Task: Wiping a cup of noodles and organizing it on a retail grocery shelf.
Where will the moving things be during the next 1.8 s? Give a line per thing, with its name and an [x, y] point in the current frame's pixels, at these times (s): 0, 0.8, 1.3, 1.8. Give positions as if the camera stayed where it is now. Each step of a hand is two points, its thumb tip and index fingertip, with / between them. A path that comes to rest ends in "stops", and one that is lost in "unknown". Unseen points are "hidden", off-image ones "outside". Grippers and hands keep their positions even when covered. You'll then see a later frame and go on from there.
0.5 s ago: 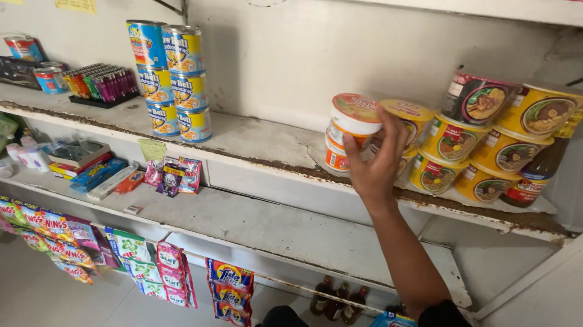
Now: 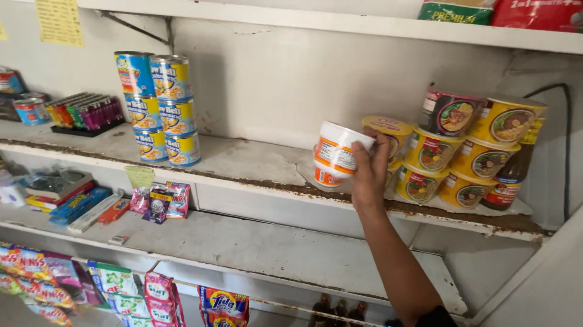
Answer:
white and orange noodle cup: [342, 149] [292, 244] [347, 206] [353, 136]
right hand: [355, 146]/[368, 132] [318, 231]/[286, 231] [374, 203]/[351, 182] [349, 149]/[387, 122]

